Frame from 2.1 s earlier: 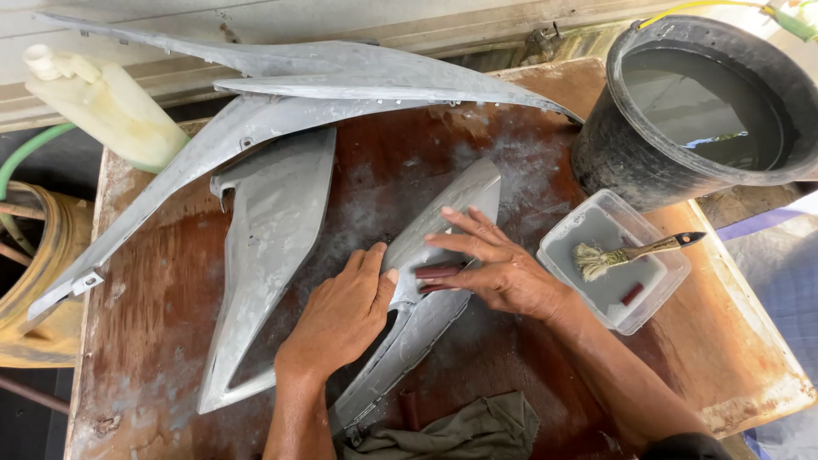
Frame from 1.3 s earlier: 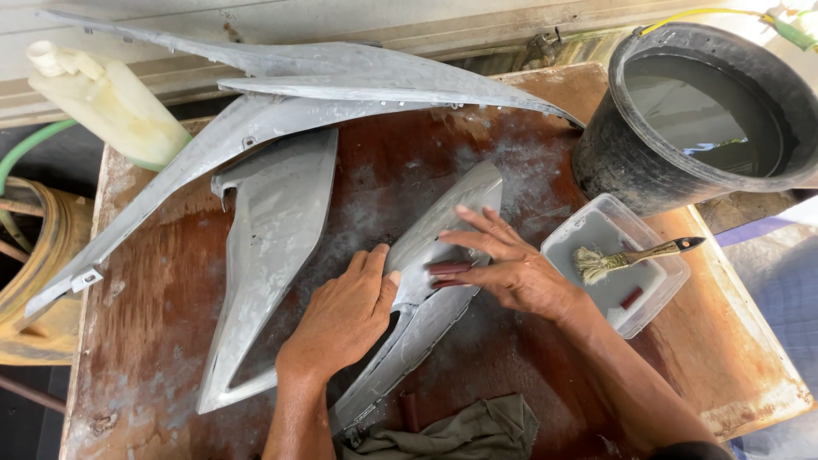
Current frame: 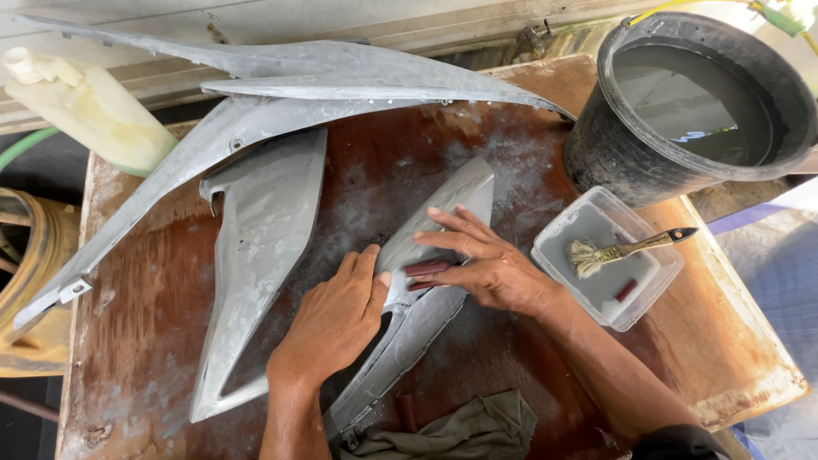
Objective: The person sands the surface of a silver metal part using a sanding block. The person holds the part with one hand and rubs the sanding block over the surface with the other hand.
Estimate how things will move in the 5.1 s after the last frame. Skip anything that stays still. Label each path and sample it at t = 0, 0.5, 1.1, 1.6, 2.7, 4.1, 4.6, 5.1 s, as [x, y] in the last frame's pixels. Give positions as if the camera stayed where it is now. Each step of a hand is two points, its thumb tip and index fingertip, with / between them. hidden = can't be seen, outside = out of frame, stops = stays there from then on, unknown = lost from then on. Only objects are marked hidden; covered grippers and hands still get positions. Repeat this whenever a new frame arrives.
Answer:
dark red sanding block: [428, 273] [440, 256] [452, 283] [444, 275] [457, 257] [478, 232] [473, 225] [471, 225]
left hand: [381, 276]/[369, 254] [381, 275]/[365, 254] [404, 289]/[370, 248] [406, 293]/[370, 246] [401, 289]/[370, 249] stops
right hand: [440, 278]/[423, 278] [448, 274]/[441, 274] [448, 311]/[441, 285] [434, 306]/[435, 271] [443, 275]/[449, 284] [464, 249]/[463, 245] [466, 248]/[463, 234] [464, 247]/[462, 233]

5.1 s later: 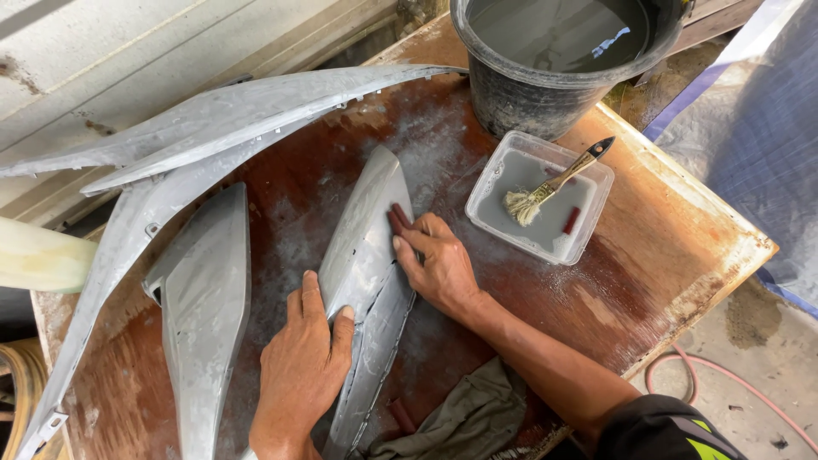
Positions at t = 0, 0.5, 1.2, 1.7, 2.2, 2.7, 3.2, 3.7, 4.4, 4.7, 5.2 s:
dark red sanding block: [399, 220] [374, 257] [365, 236] [365, 241] [381, 219] [400, 195] [408, 191] [410, 232] [412, 227] [417, 222] [414, 240]
right hand: [399, 245]/[394, 231] [382, 282]/[376, 271] [375, 259]/[371, 248] [376, 261]/[372, 250] [386, 243]/[382, 231] [400, 217]/[399, 215] [409, 211]/[405, 199] [415, 254]/[410, 249] [413, 251]/[413, 248] [420, 243]/[416, 240] [415, 262]/[415, 265]

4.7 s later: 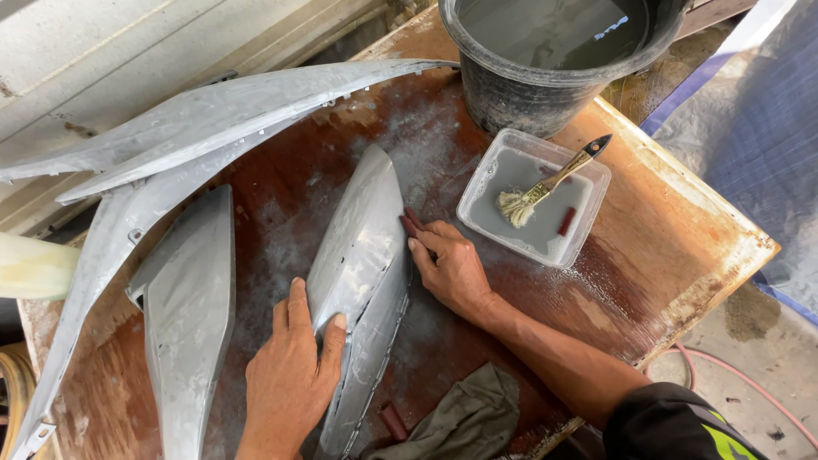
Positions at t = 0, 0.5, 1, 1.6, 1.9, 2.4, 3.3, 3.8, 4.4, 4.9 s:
dark red sanding block: [412, 224] [409, 242] [413, 229] [415, 227] [415, 229] [418, 244] [416, 253] [404, 265] [394, 289] [386, 308]
right hand: [415, 246]/[412, 241] [410, 264]/[411, 267] [414, 250]/[413, 252] [417, 249]/[418, 255] [419, 248]/[417, 248] [421, 254]/[419, 277] [416, 273]/[412, 274] [404, 289]/[406, 288] [396, 314]/[394, 303] [387, 330]/[379, 311]

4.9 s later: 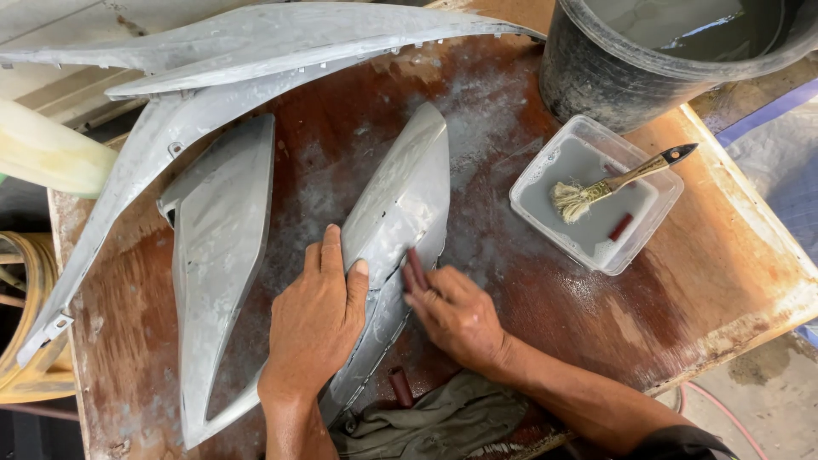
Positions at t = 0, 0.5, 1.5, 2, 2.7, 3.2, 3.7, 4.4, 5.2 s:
dark red sanding block: [414, 271] [417, 259] [432, 215] [425, 211] [432, 209] [432, 206] [435, 231] [412, 264] [409, 275]
left hand: [359, 265]/[325, 234] [357, 264]/[324, 234] [365, 268]/[334, 235] [370, 273]/[333, 239] [366, 269]/[332, 237] [366, 270]/[331, 238] [366, 272]/[333, 227] [421, 290]/[419, 245] [397, 297]/[417, 275]
right hand: [411, 293]/[407, 273] [408, 290]/[410, 266] [435, 245]/[430, 224] [422, 246]/[421, 205] [440, 233]/[438, 219] [442, 239]/[433, 220] [441, 250]/[428, 241] [427, 292]/[420, 265] [429, 296]/[413, 278]

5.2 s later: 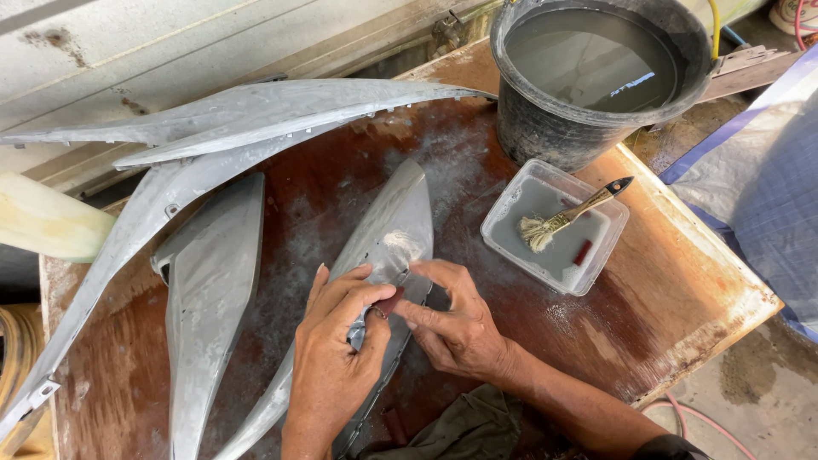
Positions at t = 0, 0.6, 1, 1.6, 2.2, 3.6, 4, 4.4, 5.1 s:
dark red sanding block: [389, 300] [409, 303] [410, 308] [404, 305] [404, 318] [425, 299] [423, 304] [425, 314] [416, 329]
left hand: [379, 319]/[395, 298] [402, 332]/[414, 278] [395, 335]/[408, 265] [394, 336]/[401, 267] [383, 343]/[405, 289] [424, 328]/[417, 289] [429, 324]/[415, 275] [419, 318]/[408, 308] [415, 329]/[422, 321]
right hand: [409, 321]/[393, 304] [414, 321]/[402, 312] [422, 312]/[409, 309] [416, 323]/[387, 309] [423, 344]/[392, 325] [420, 337]/[402, 292] [448, 339]/[404, 299] [414, 333]/[408, 328] [424, 327]/[426, 351]

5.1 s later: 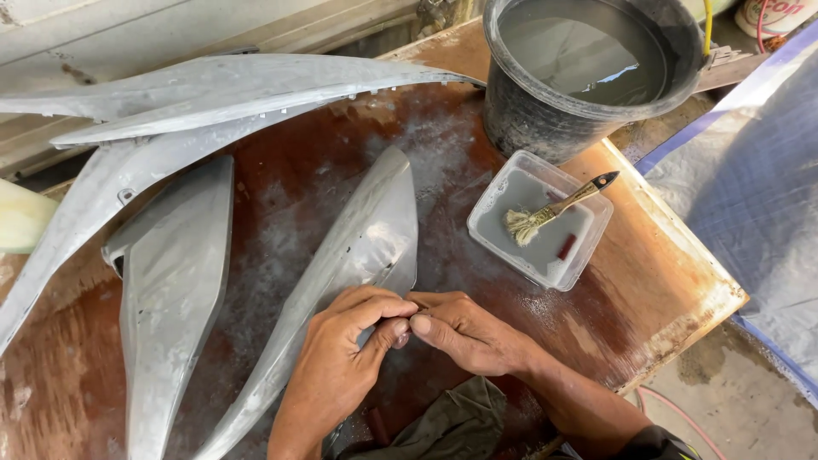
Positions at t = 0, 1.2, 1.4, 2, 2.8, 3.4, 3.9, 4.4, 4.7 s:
silver V-shaped fairing panel: [340, 272] [340, 293] [336, 302] [350, 279] [352, 252] [344, 297] [361, 295] stops
dark red sanding block: [406, 325] [379, 219] [378, 223] [399, 211] [397, 192] [374, 280] [412, 231] [391, 253] [411, 225]
left hand: [406, 325]/[412, 316] [353, 327]/[299, 292] [353, 335]/[301, 300] [364, 309]/[322, 271] [360, 290]/[322, 247] [373, 333]/[313, 282] [378, 324]/[319, 277] [378, 325]/[330, 296] [379, 325]/[328, 293]
right hand: [416, 324]/[416, 346] [383, 241]/[365, 227] [380, 245]/[365, 231] [403, 225]/[379, 204] [400, 206]/[383, 191] [374, 304]/[360, 280] [411, 249]/[400, 229] [395, 272]/[378, 257] [407, 239]/[398, 227]

